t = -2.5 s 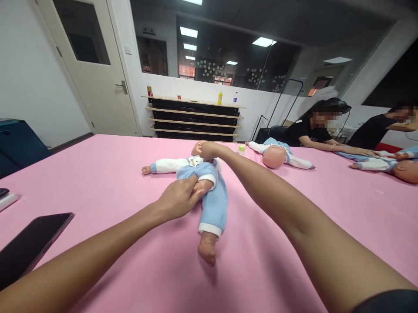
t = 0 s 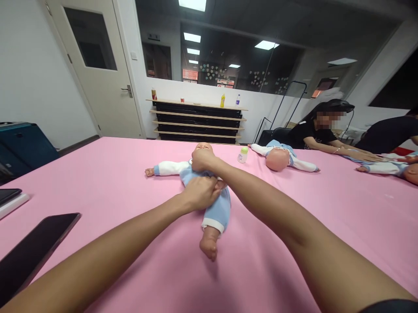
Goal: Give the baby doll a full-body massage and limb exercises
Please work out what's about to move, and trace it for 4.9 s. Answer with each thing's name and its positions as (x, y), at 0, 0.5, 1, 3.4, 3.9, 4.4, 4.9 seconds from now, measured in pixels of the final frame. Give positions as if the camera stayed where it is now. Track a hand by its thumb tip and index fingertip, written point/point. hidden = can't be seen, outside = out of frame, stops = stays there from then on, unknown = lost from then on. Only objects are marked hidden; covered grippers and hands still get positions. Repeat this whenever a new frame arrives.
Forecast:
left hand: (221, 189)/(214, 187) (169, 230)/(158, 235) (169, 222)/(160, 225) (163, 243)/(152, 252) (169, 247)/(160, 258) (150, 183)/(146, 171) (156, 174)/(153, 172)

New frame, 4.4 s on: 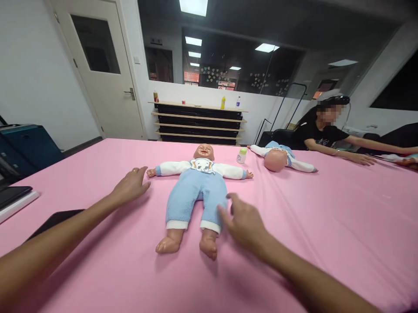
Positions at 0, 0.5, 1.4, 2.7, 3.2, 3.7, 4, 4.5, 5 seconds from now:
left hand: (151, 181)/(148, 170) (157, 174)/(154, 171) (184, 144)/(182, 146) (175, 149)/(169, 152) (215, 163)/(212, 158) (169, 156)/(164, 159) (174, 148)/(167, 153) (210, 159)/(206, 158) (174, 154)/(164, 158)
right hand: (223, 203)/(228, 197) (237, 233)/(239, 217) (240, 179)/(246, 176) (252, 198)/(255, 190) (214, 178)/(217, 176) (249, 227)/(254, 226) (253, 208)/(256, 202) (211, 178)/(215, 177) (249, 233)/(254, 230)

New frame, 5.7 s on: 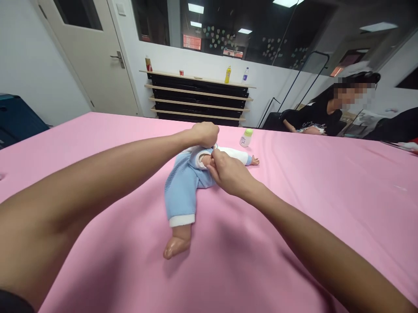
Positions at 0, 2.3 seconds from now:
right hand: (210, 164)/(214, 161) (248, 235)/(254, 235)

